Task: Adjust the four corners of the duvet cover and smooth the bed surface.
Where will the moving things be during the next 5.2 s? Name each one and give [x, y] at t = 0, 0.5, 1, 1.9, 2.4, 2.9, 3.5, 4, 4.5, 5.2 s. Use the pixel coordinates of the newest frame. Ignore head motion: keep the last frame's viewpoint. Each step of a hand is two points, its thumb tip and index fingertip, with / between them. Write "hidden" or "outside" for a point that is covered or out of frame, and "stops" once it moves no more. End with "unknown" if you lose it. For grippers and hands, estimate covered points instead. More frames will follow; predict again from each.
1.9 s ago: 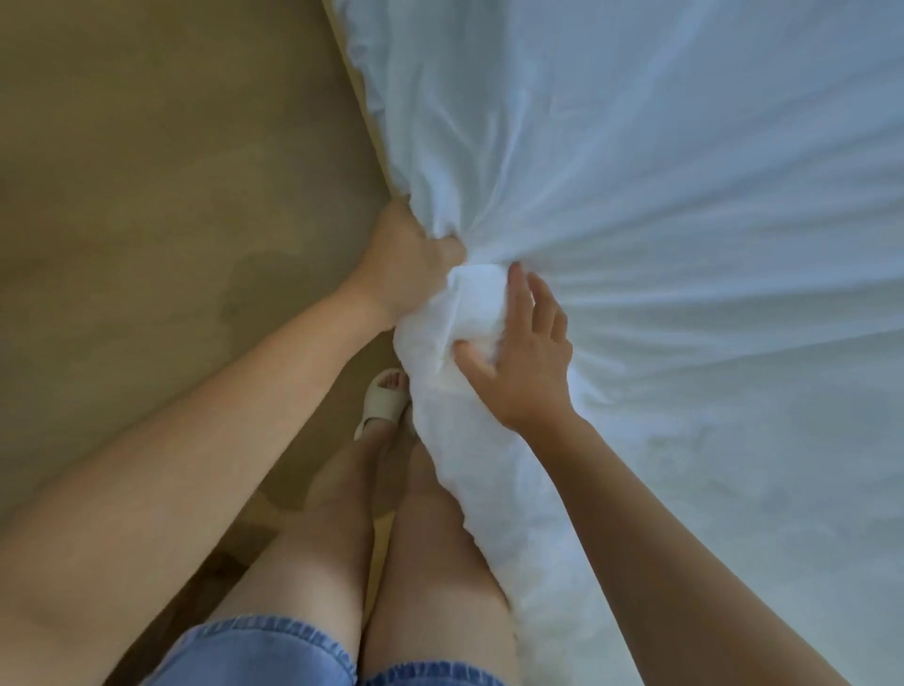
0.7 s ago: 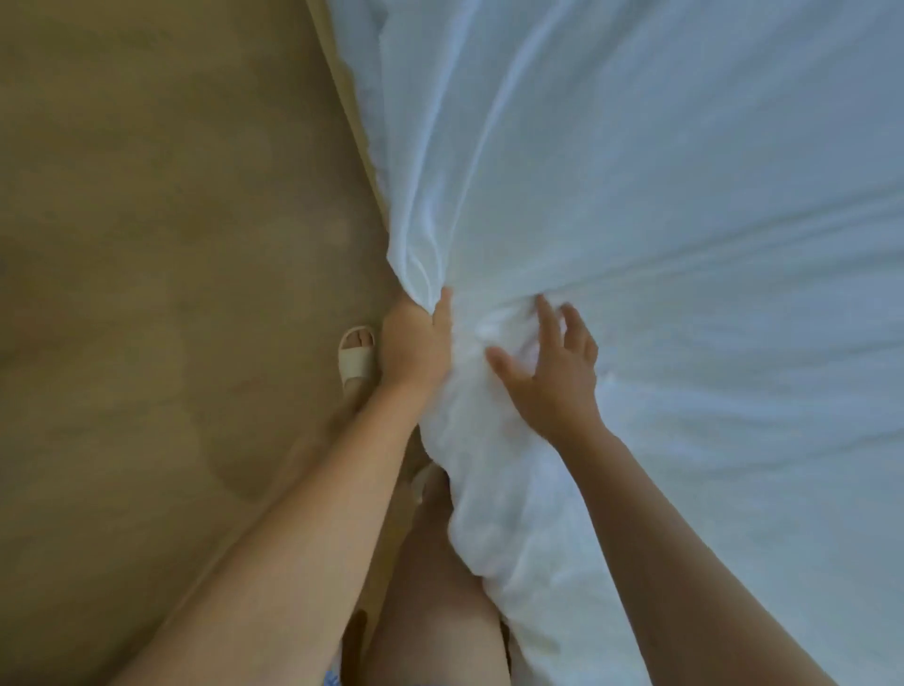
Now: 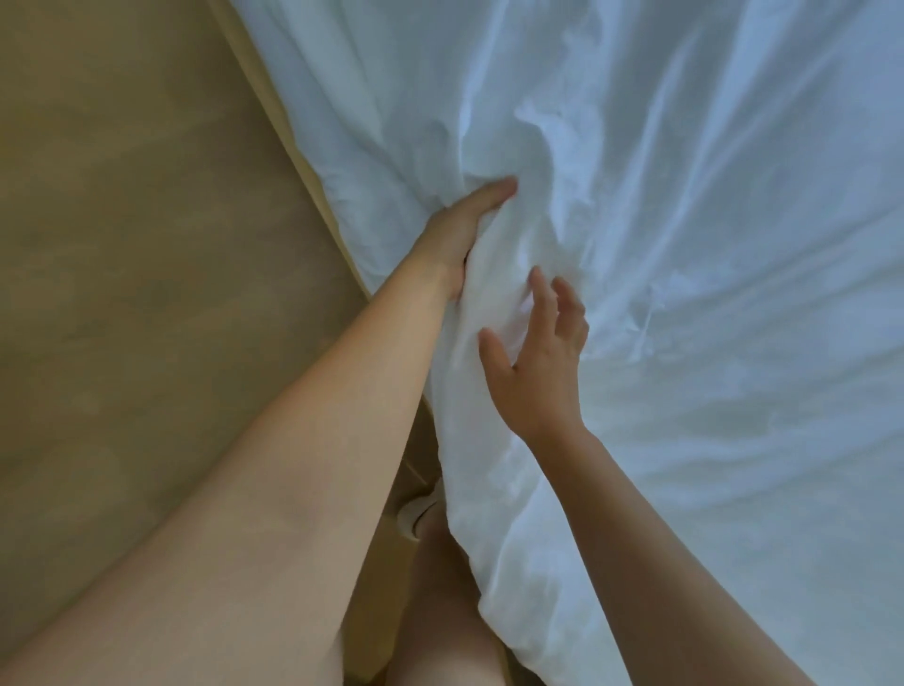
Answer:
white duvet in cover: [636, 269] [623, 197] [595, 197] [582, 266] [609, 295] [580, 326] [587, 393] [599, 347] [570, 128] [501, 32]
left hand: [515, 188]/[518, 203] [398, 212]/[389, 205] [463, 267]/[460, 269] [444, 372]/[433, 356] [478, 379]/[474, 366] [420, 423]/[417, 404] [440, 457]/[433, 447] [442, 362]/[430, 336] [409, 97]/[397, 116] [315, 19]/outside
right hand: [480, 331]/[533, 266] [463, 280]/[519, 220] [455, 276]/[496, 230] [460, 345]/[462, 314] [511, 336]/[497, 316] [416, 469]/[431, 406] [482, 497]/[524, 445] [444, 429]/[489, 368] [395, 167]/[453, 110] [332, 123]/[403, 79]

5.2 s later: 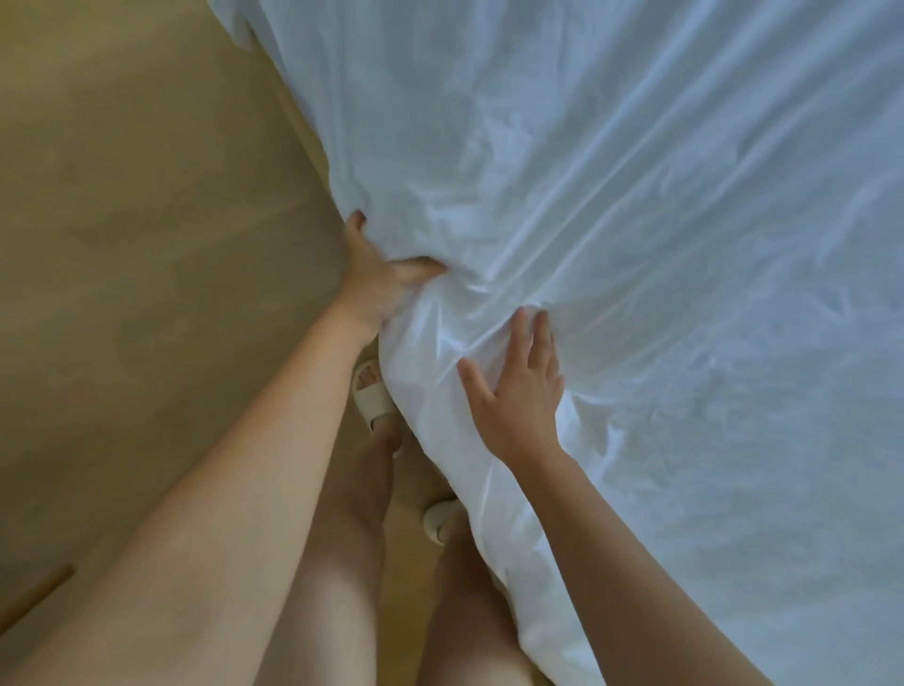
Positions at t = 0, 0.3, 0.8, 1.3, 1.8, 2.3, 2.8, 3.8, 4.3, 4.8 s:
white duvet in cover: [636, 283] [608, 214] [599, 109] outside outside outside outside outside outside outside
left hand: [451, 267]/[391, 218] [394, 239]/[400, 215] [388, 108]/[361, 94] outside outside outside outside outside outside outside
right hand: [462, 355]/[526, 300] [445, 227]/[516, 158] [396, 165]/[450, 81] outside outside outside outside outside outside outside

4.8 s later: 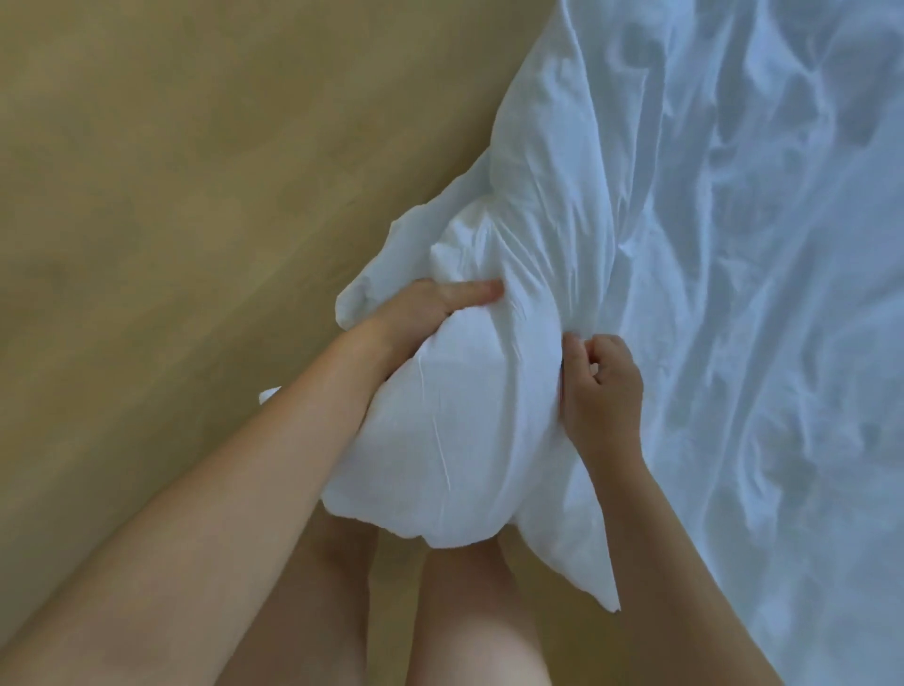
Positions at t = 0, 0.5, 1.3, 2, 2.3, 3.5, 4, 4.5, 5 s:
white duvet in cover: [685, 318] [670, 282] [639, 97] [597, 215] [586, 247] [554, 345] [667, 289] [703, 106] outside
left hand: [512, 288]/[500, 302] [403, 282]/[372, 290] [450, 95]/[456, 123] [397, 192]/[390, 233] [393, 224]/[382, 250] [331, 305]/[322, 300] [558, 276]/[601, 257] [653, 27]/[693, 13] outside
right hand: [572, 335]/[589, 378] [509, 326]/[509, 363] [502, 99]/[518, 154] [419, 223]/[450, 209] [397, 248]/[427, 235] [329, 369]/[402, 336] [522, 281]/[575, 296] [639, 18]/[676, 50] outside

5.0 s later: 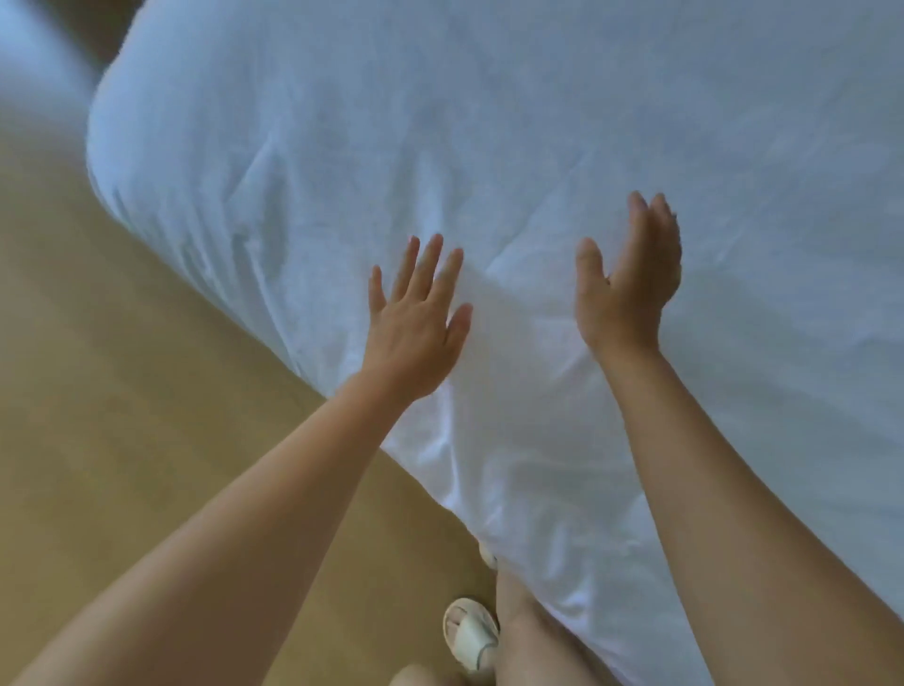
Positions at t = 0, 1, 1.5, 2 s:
white duvet in cover: [551, 255] [437, 19] [763, 208] outside
left hand: [460, 298]/[449, 240] outside [814, 195]/[853, 150] outside
right hand: [586, 244]/[630, 203] outside [839, 201]/[903, 187] outside

